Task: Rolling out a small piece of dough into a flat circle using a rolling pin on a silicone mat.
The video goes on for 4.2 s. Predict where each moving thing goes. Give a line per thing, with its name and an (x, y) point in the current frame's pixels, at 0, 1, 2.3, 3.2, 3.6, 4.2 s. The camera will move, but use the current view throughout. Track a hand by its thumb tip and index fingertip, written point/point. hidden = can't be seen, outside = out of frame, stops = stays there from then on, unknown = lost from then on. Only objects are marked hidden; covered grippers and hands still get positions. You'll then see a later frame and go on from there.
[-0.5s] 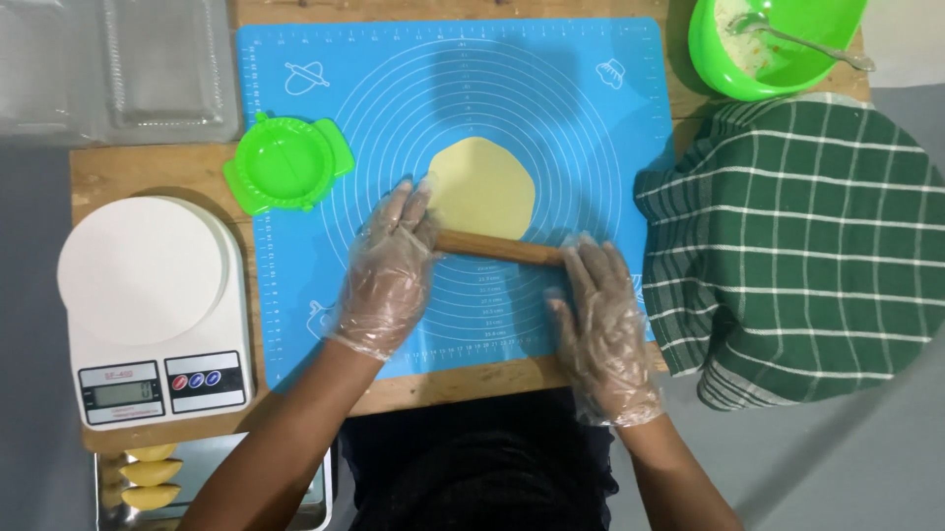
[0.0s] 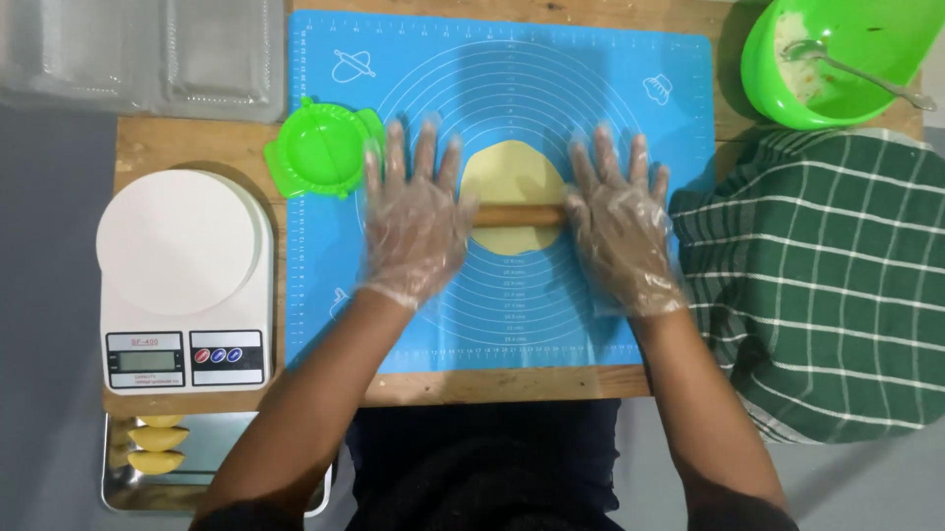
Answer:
wooden rolling pin: (517, 215) (514, 164) (536, 233) (534, 138) (530, 125) (521, 171)
left hand: (472, 199)/(454, 141) (485, 87)/(476, 22) (491, 244)/(481, 188) (495, 85)/(490, 23) (499, 61)/(484, 46) (482, 183)/(463, 155)
right hand: (567, 194)/(574, 146) (569, 107)/(607, 54) (587, 260)/(609, 209) (567, 66)/(591, 9) (579, 35)/outside (579, 125)/(595, 81)

